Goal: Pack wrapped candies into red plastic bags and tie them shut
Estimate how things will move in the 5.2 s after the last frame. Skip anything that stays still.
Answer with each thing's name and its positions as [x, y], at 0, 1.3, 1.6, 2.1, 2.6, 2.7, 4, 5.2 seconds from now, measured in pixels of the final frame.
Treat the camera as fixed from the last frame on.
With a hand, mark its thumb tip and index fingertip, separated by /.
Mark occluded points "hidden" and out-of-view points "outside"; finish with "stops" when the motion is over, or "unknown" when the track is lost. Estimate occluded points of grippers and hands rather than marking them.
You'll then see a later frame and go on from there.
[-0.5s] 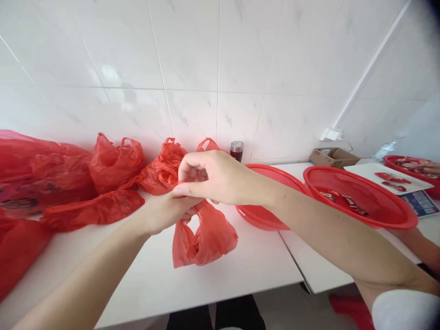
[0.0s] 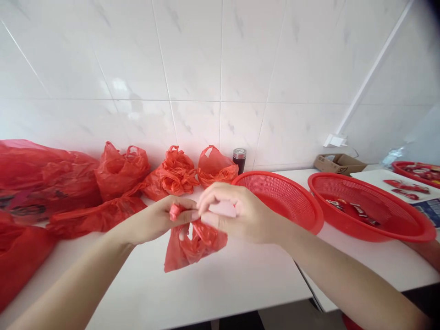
red plastic bag: [195, 242] [190, 263] [193, 262] [194, 254] [190, 253] [189, 253] [112, 227] [113, 221]
left hand: [200, 217]/[199, 230] [171, 243]/[172, 255] [171, 246]/[170, 259] [177, 236]/[175, 246] [163, 247]/[164, 255] [156, 248]/[156, 261] [119, 220]/[119, 213] unknown
right hand: [204, 215]/[200, 216] [201, 233]/[203, 239] [207, 232]/[210, 239] [209, 228]/[212, 232] [218, 226]/[218, 228] [218, 225]/[218, 228] [215, 225]/[216, 227] [225, 236]/[223, 230]

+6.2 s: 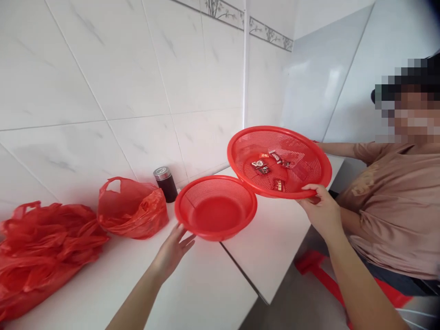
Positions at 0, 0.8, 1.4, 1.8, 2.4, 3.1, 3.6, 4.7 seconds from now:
red plastic bag: hidden hidden hidden [107, 200] [64, 177] outside outside outside
red plastic colander basket: [216, 207] [247, 188] stops
red plastic colander basket: [279, 162] [200, 225] [196, 222] stops
dark red wrapped candies: [260, 167] [196, 229] hidden hidden [194, 224] [194, 224] [194, 224] [204, 227]
shiny red wrapped candies: hidden [206, 246] hidden hidden [195, 246] stops
orange-red wrapped candy: hidden [207, 218] hidden hidden hidden [185, 238] stops
left hand: [184, 225]/[189, 216] [104, 287]/[108, 283] [126, 255]/[131, 249] [142, 236]/[139, 220] [138, 235]/[132, 226] outside outside outside
right hand: [295, 197]/[302, 191] [226, 254]/[228, 241] [120, 220]/[119, 219] [109, 186]/[107, 188] [96, 135]/[95, 136] [160, 266]/[162, 265] outside [206, 234]/[202, 227]

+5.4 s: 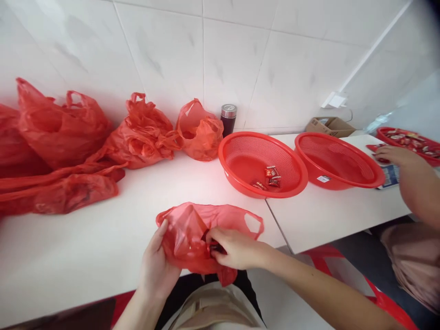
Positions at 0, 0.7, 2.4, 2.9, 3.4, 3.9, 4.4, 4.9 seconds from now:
red plastic bag: [199, 238] [198, 234] [181, 249] [178, 251] [175, 253] [172, 256] [179, 232] [158, 232]
dark red wrapped candies: [213, 244] [215, 224] [214, 217] [207, 222] [199, 228] [189, 236] [203, 233] hidden
shiny red wrapped candies: [267, 183] [267, 183] [197, 238] [191, 241] [186, 244] [180, 247] [184, 234] hidden
orange-red wrapped candy: [272, 171] [272, 171] [272, 171] [267, 169] [213, 189] [191, 209] [135, 260] hidden
left hand: [171, 226]/[177, 221] [152, 228]/[155, 224] [152, 251]/[146, 238] unknown
right hand: [215, 254]/[206, 246] [253, 183]/[236, 172] [211, 232]/[198, 206] [259, 170]/[259, 170] [213, 200]/[208, 194] [241, 213]/[228, 210] [242, 156]/[243, 151] [111, 163]/[120, 155]

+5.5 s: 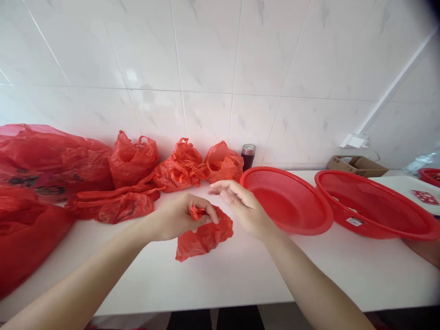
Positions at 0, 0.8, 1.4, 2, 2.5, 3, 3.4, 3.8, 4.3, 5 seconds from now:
red plastic bag: [203, 234] [216, 259] [216, 254] [216, 254] [229, 259] [217, 263] [218, 260] [217, 259] [211, 267] [208, 260]
left hand: [206, 219]/[213, 226] [184, 255]/[186, 269] unknown
right hand: [222, 198]/[212, 195] [255, 234]/[253, 241] outside/[373, 224] [405, 243]/[351, 240] [253, 252]/[249, 245] [235, 240]/[236, 250] [230, 235]/[231, 244] [232, 235]/[231, 234] [237, 244]/[243, 262] [253, 235]/[253, 240]

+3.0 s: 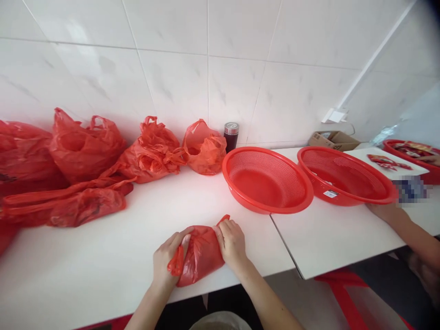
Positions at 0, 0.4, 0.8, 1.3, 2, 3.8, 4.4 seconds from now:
red plastic bag: [199, 253] [201, 248] [201, 247] [194, 258] [188, 255] [69, 223] [69, 223]
red plastic colander basket: [346, 176] [346, 176] [346, 176] [346, 176] [346, 176] [346, 172] [379, 148]
red plastic colander basket: [267, 180] [267, 180] [267, 180] [267, 180] [267, 180] [267, 180] [292, 169]
left hand: [187, 236]/[193, 231] [189, 228]/[186, 242] [189, 228]/[187, 237] [170, 240]/[180, 237] [192, 243]/[194, 240] [200, 214]/[202, 203] [255, 176]/[258, 175]
right hand: [218, 227]/[219, 236] [214, 222]/[216, 229] [216, 221]/[215, 220] [220, 230]/[228, 246] [236, 219]/[237, 224] [343, 195]/[359, 190] [395, 190]/[408, 187]

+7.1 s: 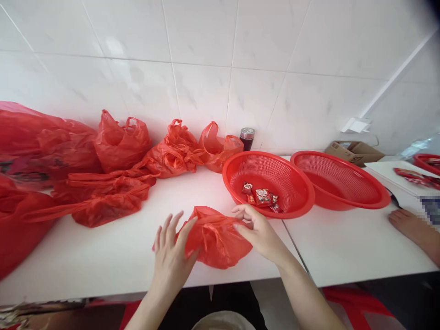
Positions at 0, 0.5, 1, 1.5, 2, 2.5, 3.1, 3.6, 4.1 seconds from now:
red plastic bag: [213, 238] [218, 254] [215, 245] [213, 249] [216, 247] [213, 255] [200, 248] [200, 246] [200, 241]
red and white candy packet: [263, 196] [263, 196] [262, 190] [220, 228] [229, 229] [227, 230] [218, 232] stops
red wrapped candies: [275, 204] [275, 204] [275, 204] [275, 204] [275, 203] [261, 189] [208, 230] [212, 229] [207, 231]
small red and orange wrapped candies: [249, 192] [249, 192] [249, 192] [249, 192] [249, 192] [249, 192] [249, 192] [246, 188] [211, 211]
left hand: [196, 244]/[192, 228] [199, 230]/[196, 229] [194, 230]/[190, 225] [189, 226]/[188, 224] [196, 233]/[187, 222] [187, 251]/[186, 244] [172, 230]/[170, 218] [173, 239]/[164, 224] [174, 226]/[164, 211]
right hand: [239, 225]/[235, 214] [244, 263]/[240, 264] [267, 201]/[259, 188] [214, 241]/[210, 218] [263, 204]/[262, 191] [255, 191]/[254, 185] [220, 208]/[214, 207] [249, 200]/[242, 191] [221, 218]/[210, 216]

